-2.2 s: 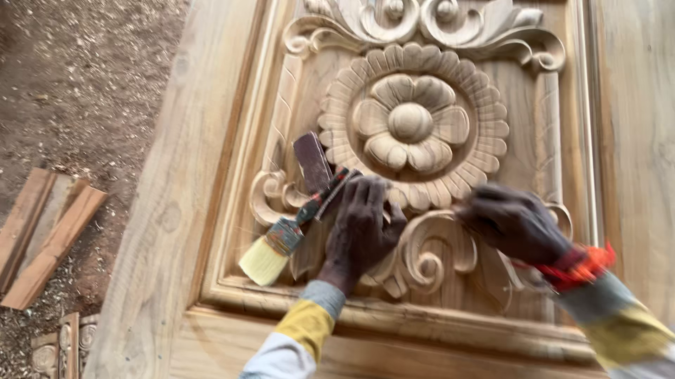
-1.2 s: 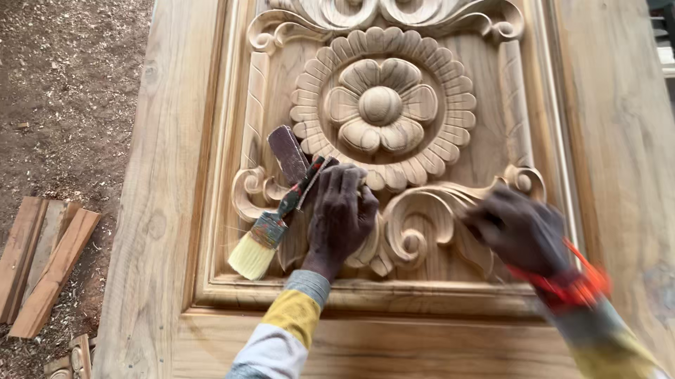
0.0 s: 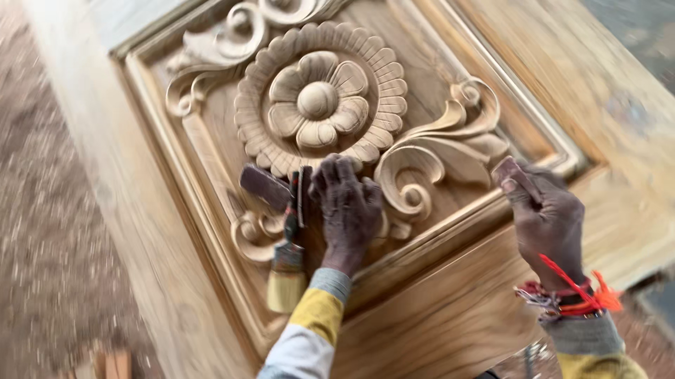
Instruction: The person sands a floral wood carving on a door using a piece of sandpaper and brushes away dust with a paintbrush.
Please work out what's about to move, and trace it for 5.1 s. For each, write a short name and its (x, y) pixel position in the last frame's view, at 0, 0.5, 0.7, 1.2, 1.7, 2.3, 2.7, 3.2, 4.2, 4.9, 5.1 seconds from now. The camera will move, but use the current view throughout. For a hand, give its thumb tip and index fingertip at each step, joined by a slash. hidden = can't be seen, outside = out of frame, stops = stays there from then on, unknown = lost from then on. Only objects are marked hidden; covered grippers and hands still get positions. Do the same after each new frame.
small maroon sandpaper piece: (508, 173) (469, 206) (460, 213) (458, 203) (452, 200) (461, 207) (464, 194) (471, 209) (489, 191) (474, 219) (495, 191)
left hand: (367, 180)/(354, 165) (342, 167)/(329, 145) (340, 163)/(323, 140) (343, 164)/(326, 142) (348, 173)/(325, 138) (347, 170)/(338, 138) (394, 144)/(396, 114) (464, 114)/(471, 71) (465, 110)/(476, 73) (466, 106)/(474, 68) (465, 105)/(473, 67)
right hand: (506, 183)/(502, 173) (472, 234)/(470, 197) (465, 247)/(467, 197) (454, 232)/(463, 203) (450, 212)/(465, 189) (451, 225)/(464, 198) (449, 216)/(468, 197) (454, 231)/(475, 208) (472, 215)/(495, 196) (455, 236)/(482, 219) (479, 217)/(502, 195)

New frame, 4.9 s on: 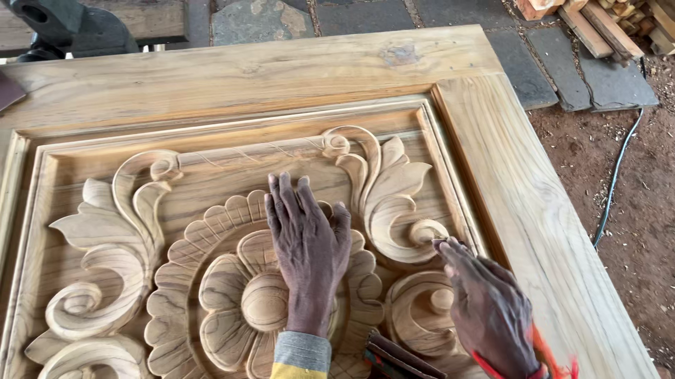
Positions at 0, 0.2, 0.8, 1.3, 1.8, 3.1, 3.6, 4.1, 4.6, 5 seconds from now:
paintbrush with pale yellow bristles: (382, 366) (382, 366) (382, 366) hidden hidden outside (274, 348) outside stops
small maroon sandpaper piece: (440, 245) (416, 215) (405, 260) (375, 250) (373, 243) (413, 335) (414, 354) (402, 352) (371, 339) (370, 346)
folded dark sandpaper strips: (406, 357) (406, 357) (406, 357) (406, 357) (406, 357) outside outside outside stops
left hand: (335, 202)/(300, 177) (332, 202)/(298, 177) (330, 204)/(294, 178) (324, 205)/(295, 181) (321, 202)/(292, 179) outside outside/(206, 378) (424, 374)/(390, 338) (356, 344)/(367, 317) (358, 359)/(374, 329)
right hand: (452, 268)/(443, 238) (436, 239)/(423, 212) (415, 290)/(403, 255) (401, 278)/(381, 242) (385, 277)/(369, 242) (448, 362)/(427, 321) (447, 377)/(421, 353) (424, 346)/(420, 328) (489, 320)/(488, 309) (486, 322)/(486, 311)

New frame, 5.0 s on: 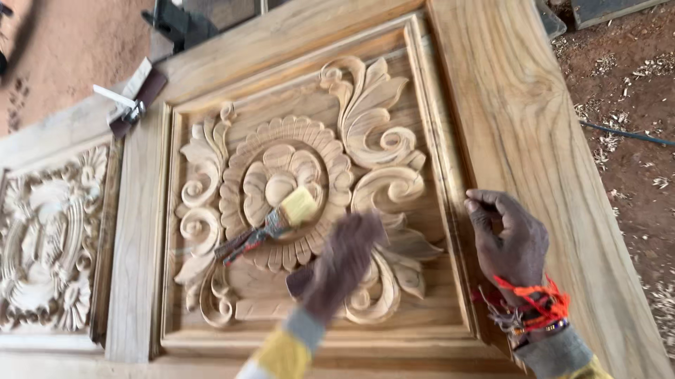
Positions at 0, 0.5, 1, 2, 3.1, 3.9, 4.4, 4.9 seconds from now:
small maroon sandpaper piece: (372, 225) (360, 204) (369, 232) (363, 232) (389, 244) (371, 226) (388, 237) (381, 232)
left hand: (361, 233)/(376, 213) (351, 222)/(361, 218) (369, 240)/(375, 232) (360, 241)/(368, 236) (389, 243)/(392, 247) (359, 230)/(370, 232) (384, 256)/(394, 232) (365, 245)/(377, 222)
right hand: (471, 202)/(475, 193) (471, 205)/(474, 197) (468, 207)/(471, 199) (466, 209)/(468, 203) (462, 208)/(465, 202) (467, 210)/(468, 204) stops

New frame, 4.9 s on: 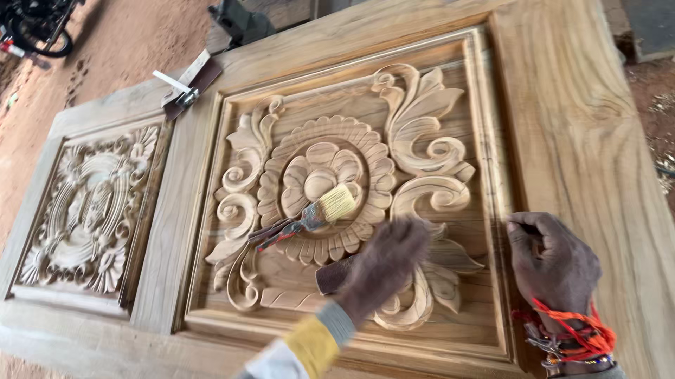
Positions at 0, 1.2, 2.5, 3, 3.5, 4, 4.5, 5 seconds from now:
small maroon sandpaper piece: (418, 233) (421, 233) (397, 189) (392, 196) (448, 183) (450, 196) (454, 178) (504, 297)
left hand: (399, 243)/(414, 222) (420, 256)/(432, 233) (388, 219)/(397, 193) (377, 227)/(400, 195) (424, 208)/(456, 181) (436, 220)/(464, 191) (440, 202)/(467, 173) (488, 294)/(480, 270)
right hand: (512, 223)/(516, 217) (501, 218)/(507, 214) (507, 223)/(511, 218) (505, 225)/(506, 220) (505, 224)/(507, 216) (500, 222)/(504, 215) (515, 218)/(515, 208) (516, 282)/(516, 274)

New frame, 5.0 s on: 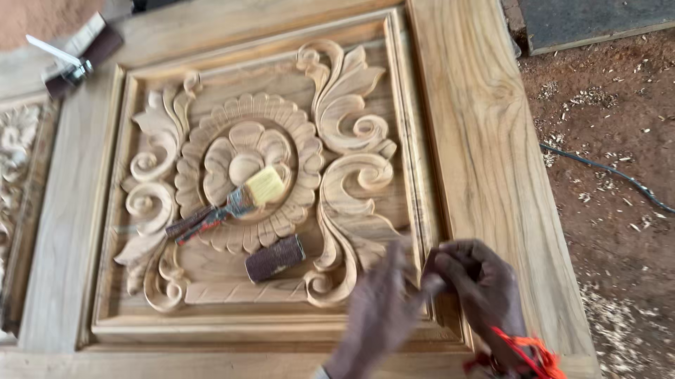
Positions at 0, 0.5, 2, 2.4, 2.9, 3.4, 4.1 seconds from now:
small maroon sandpaper piece: (430, 270) (420, 190) (409, 147) (418, 137) (425, 219) (423, 242) (419, 230)
left hand: (417, 268)/(410, 247) (368, 225)/(334, 190) (354, 216)/(332, 187) stops
right hand: (440, 255)/(440, 248) (423, 180)/(430, 179) (403, 180)/(416, 147) (415, 134)/(412, 125) (430, 229)/(430, 215) (447, 274)/(421, 239) (442, 265)/(418, 223)

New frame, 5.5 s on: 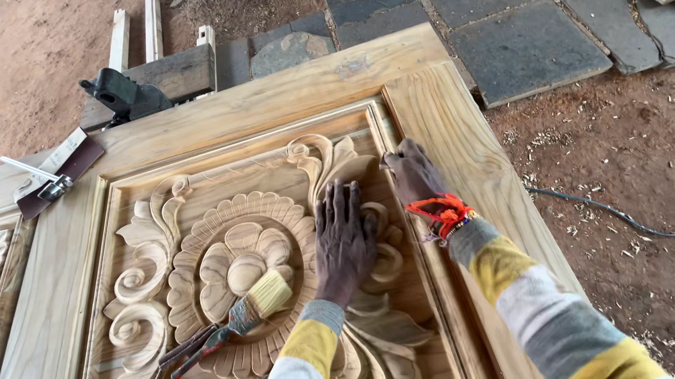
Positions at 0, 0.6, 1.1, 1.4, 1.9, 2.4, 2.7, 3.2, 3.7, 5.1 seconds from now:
small maroon sandpaper piece: (388, 161) (377, 148) (378, 150) (388, 164) (373, 109) (374, 126) (388, 164) (382, 131) (385, 146) (394, 168)
left hand: (369, 216)/(351, 184) (367, 214)/(351, 185) (363, 211)/(345, 181) (364, 213)/(347, 181) (367, 210)/(350, 175) (372, 200)/(345, 159) (374, 199)/(345, 159) (376, 201)/(346, 158) (372, 194)/(343, 152) (370, 197)/(343, 155)
right hand: (404, 186)/(395, 164) (398, 166)/(383, 151) (386, 166)/(376, 154) (401, 180)/(387, 165) (384, 136)/(371, 113) (384, 144)/(375, 130) (398, 175)/(385, 160) (396, 142)/(386, 127) (408, 157)/(390, 136) (402, 162)/(392, 155)

